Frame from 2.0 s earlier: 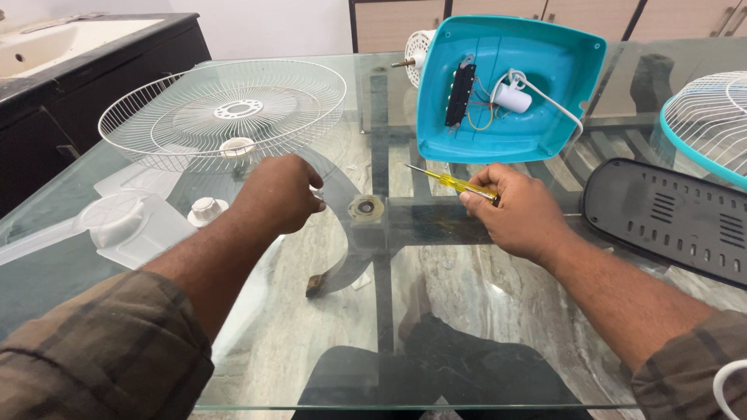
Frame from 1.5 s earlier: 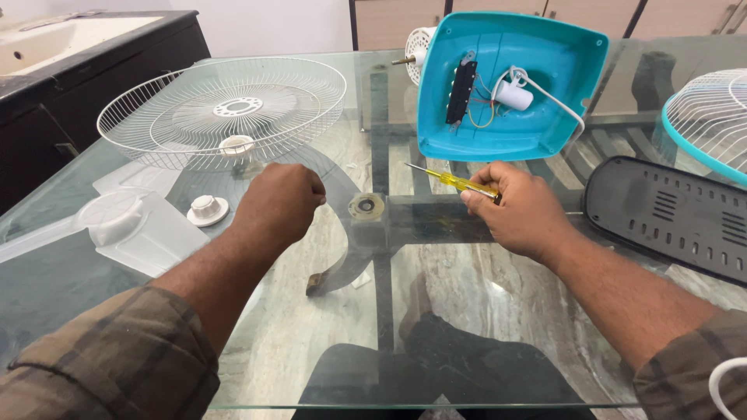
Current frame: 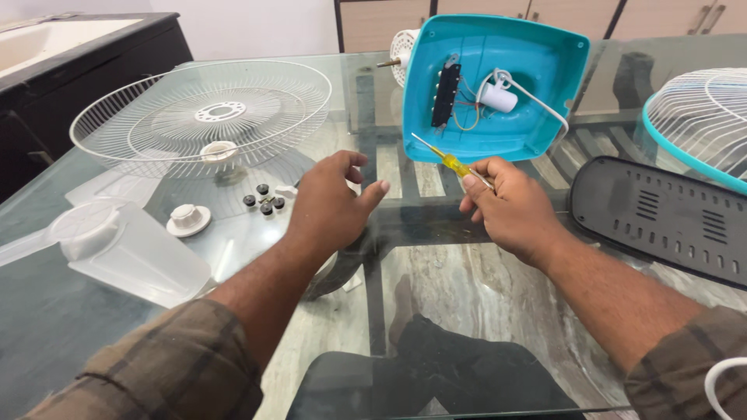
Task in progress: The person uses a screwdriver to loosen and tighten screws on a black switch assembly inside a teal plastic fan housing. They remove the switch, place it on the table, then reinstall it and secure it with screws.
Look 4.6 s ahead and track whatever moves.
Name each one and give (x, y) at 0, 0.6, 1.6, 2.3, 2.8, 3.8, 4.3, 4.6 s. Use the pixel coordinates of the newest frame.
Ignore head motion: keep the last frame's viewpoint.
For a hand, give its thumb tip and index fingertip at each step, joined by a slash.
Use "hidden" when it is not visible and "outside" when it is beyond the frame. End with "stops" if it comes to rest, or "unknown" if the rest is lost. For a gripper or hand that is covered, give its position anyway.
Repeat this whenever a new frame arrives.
yellow screwdriver: (454, 165) (472, 146) (481, 142) (530, 125) (501, 133) (549, 144) (518, 156) (516, 155)
teal plastic fan housing: (493, 90) (493, 90) (493, 90) (493, 90) (493, 90) (493, 90) (484, 82) (478, 84)
black switch assembly: (445, 96) (445, 96) (445, 96) (444, 134) (397, 139) stops
left hand: (384, 185)/(362, 162) (445, 152)/(437, 128) (418, 130)/(432, 116) (445, 151)/(426, 128) (380, 148)/(376, 139) (411, 167)/(399, 157) (414, 134)/(401, 135) (393, 142)/(393, 142)
right hand: (467, 181)/(466, 180) (490, 154)/(480, 161) (502, 146)/(490, 154) (549, 131)/(518, 154) (505, 149)/(490, 153) (559, 136)/(533, 152) (526, 150)/(504, 148) (521, 151)/(503, 151)

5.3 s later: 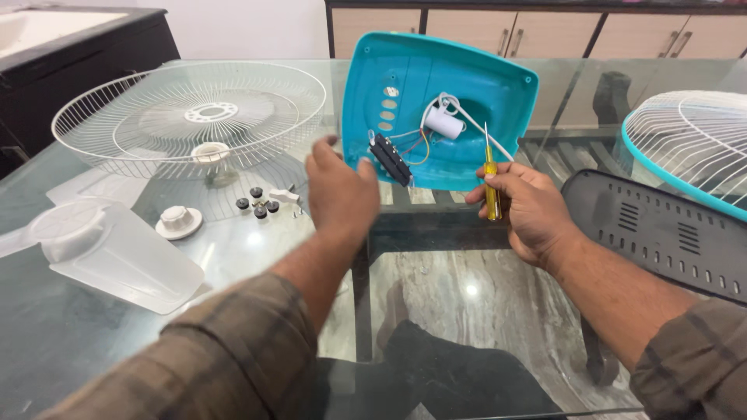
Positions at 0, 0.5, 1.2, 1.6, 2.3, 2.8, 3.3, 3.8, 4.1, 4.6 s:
yellow screwdriver: (490, 177) (457, 168) (439, 161) (439, 163) (435, 155) (434, 153) (431, 153) (433, 151) (433, 150) (416, 149)
left hand: (364, 160)/(331, 140) (455, 237)/(436, 185) (441, 209)/(423, 195) (441, 209)/(423, 191) (437, 196)/(419, 178) (438, 189)/(421, 161) (434, 190)/(412, 161) (439, 189)/(427, 162) (441, 184)/(426, 163) (414, 180)/(406, 160)
right hand: (491, 175)/(481, 175) (460, 164)/(449, 165) (445, 179)/(429, 170) (444, 179)/(429, 170) (444, 161)/(424, 169) (442, 152)/(422, 164) (498, 165)/(540, 146) (478, 177)/(507, 144) stops

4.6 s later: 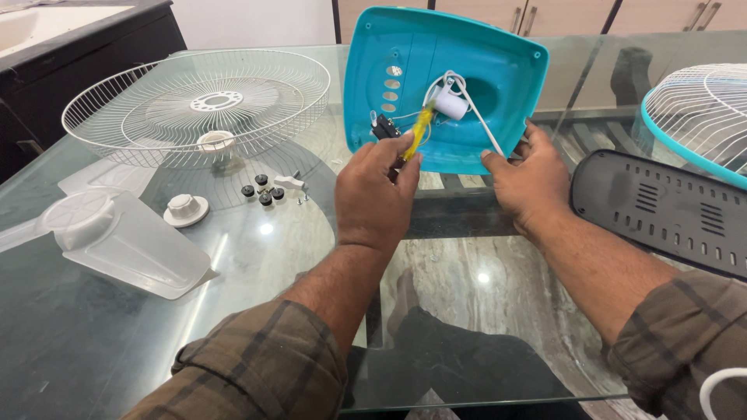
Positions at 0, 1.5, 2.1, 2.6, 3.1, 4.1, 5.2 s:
yellow screwdriver: (420, 126) (433, 120) (435, 122) (426, 121) (418, 127) (432, 127) (437, 131)
left hand: (418, 159)/(410, 137) (431, 163)/(433, 143) (446, 158)/(430, 133) (425, 149)/(424, 128) (411, 153)/(405, 127) (433, 150)/(424, 128) (446, 156)/(430, 135)
right hand: (485, 156)/(519, 120) (482, 157)/(517, 122) (479, 157)/(516, 122) (479, 159)/(515, 125) (482, 161)/(520, 124) (437, 109)/(419, 124) (443, 111)/(424, 127)

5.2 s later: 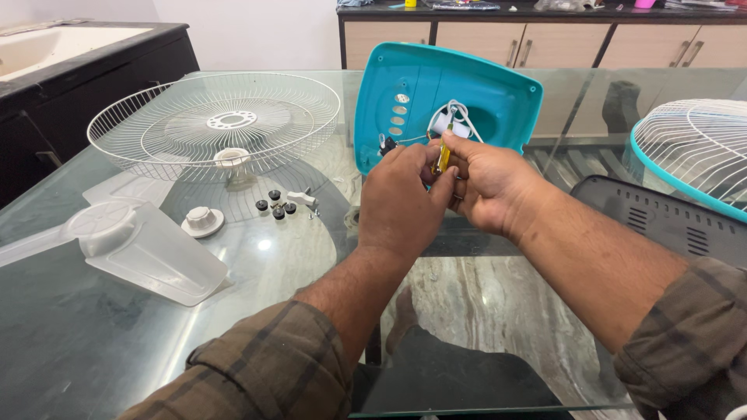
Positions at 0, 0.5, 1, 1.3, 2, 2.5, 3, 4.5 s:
yellow screwdriver: (445, 149) (449, 150) (450, 151) (452, 151) (452, 136) (454, 127) (467, 140) (462, 142)
left hand: (453, 173)/(439, 153) (465, 170)/(440, 160) (459, 177)/(444, 158) (463, 175)/(446, 156) (454, 144)/(456, 182) (455, 132)/(471, 154) (456, 139)/(481, 165) (479, 148)/(469, 196)
right hand: (451, 131)/(433, 145) (454, 133)/(436, 146) (453, 132)/(435, 144) (456, 131)/(436, 144) (458, 128)/(443, 142) (467, 122)/(445, 142) (467, 117)/(443, 134) (470, 131)/(445, 145)

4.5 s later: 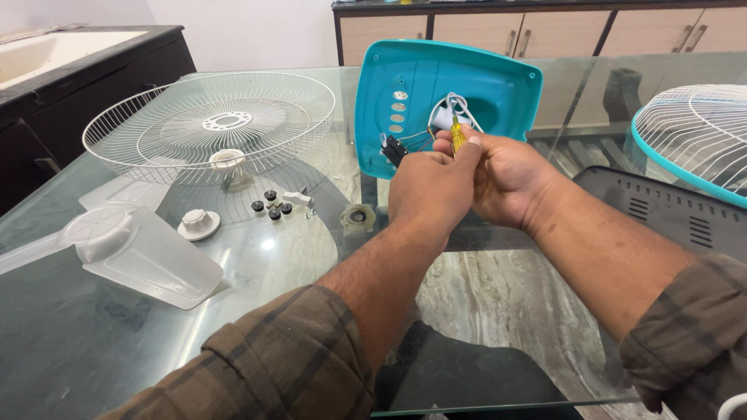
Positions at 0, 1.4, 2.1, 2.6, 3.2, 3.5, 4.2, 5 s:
yellow screwdriver: (458, 135) (456, 121) (460, 120) (459, 120) (459, 122) (456, 119) (461, 120) (472, 135)
left hand: (475, 141)/(466, 190) (477, 116)/(481, 156) (460, 122)/(479, 131) (469, 119)/(488, 132) (479, 119)/(489, 157) (466, 123)/(487, 142) (475, 112)/(486, 156) (460, 125)/(489, 155)
right hand: (466, 124)/(440, 139) (459, 112)/(457, 129) (463, 102)/(454, 123) (464, 106)/(461, 131) (467, 112)/(465, 128) (466, 100)/(453, 125) (464, 109)/(465, 120) (480, 121)/(465, 131)

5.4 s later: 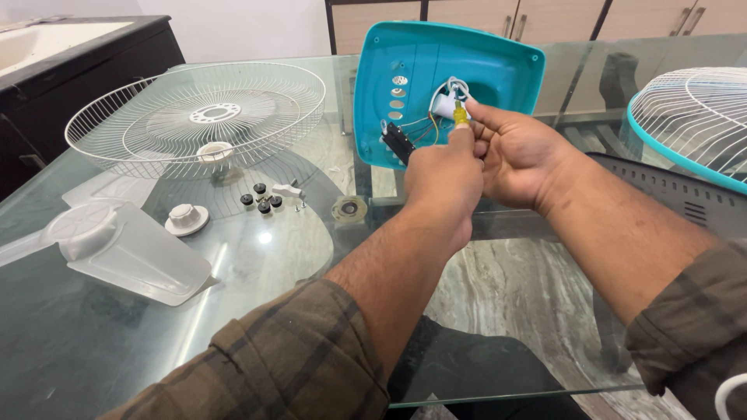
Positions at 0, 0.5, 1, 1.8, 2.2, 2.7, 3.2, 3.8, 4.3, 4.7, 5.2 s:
yellow screwdriver: (460, 117) (457, 128) (455, 132) (469, 145) (482, 136) (487, 134) (519, 130) (515, 136) (507, 147) (476, 146) (462, 192)
white cylindrical capacitor: (446, 106) (446, 106) (446, 106) (446, 106) (446, 106) (446, 106) (478, 83) (471, 94) (461, 131) (449, 147) (449, 147)
left hand: (463, 129)/(484, 152) (447, 127)/(463, 162) (442, 140)/(468, 155) (429, 142)/(441, 156) (434, 84)/(456, 80) (434, 68)/(465, 68) (429, 68)/(456, 64) (428, 71)/(450, 70) (436, 105)/(446, 122) (369, 172)/(369, 168) (360, 200)/(349, 190)
right hand: (473, 102)/(457, 119) (459, 125)/(456, 138) (465, 115)/(452, 138) (472, 134)/(453, 143) (485, 126)/(476, 138) (492, 124)/(477, 136) (526, 126)/(508, 133) (523, 133)/(507, 138) (510, 142)/(495, 147) (484, 164)/(483, 165) (460, 203)/(471, 193)

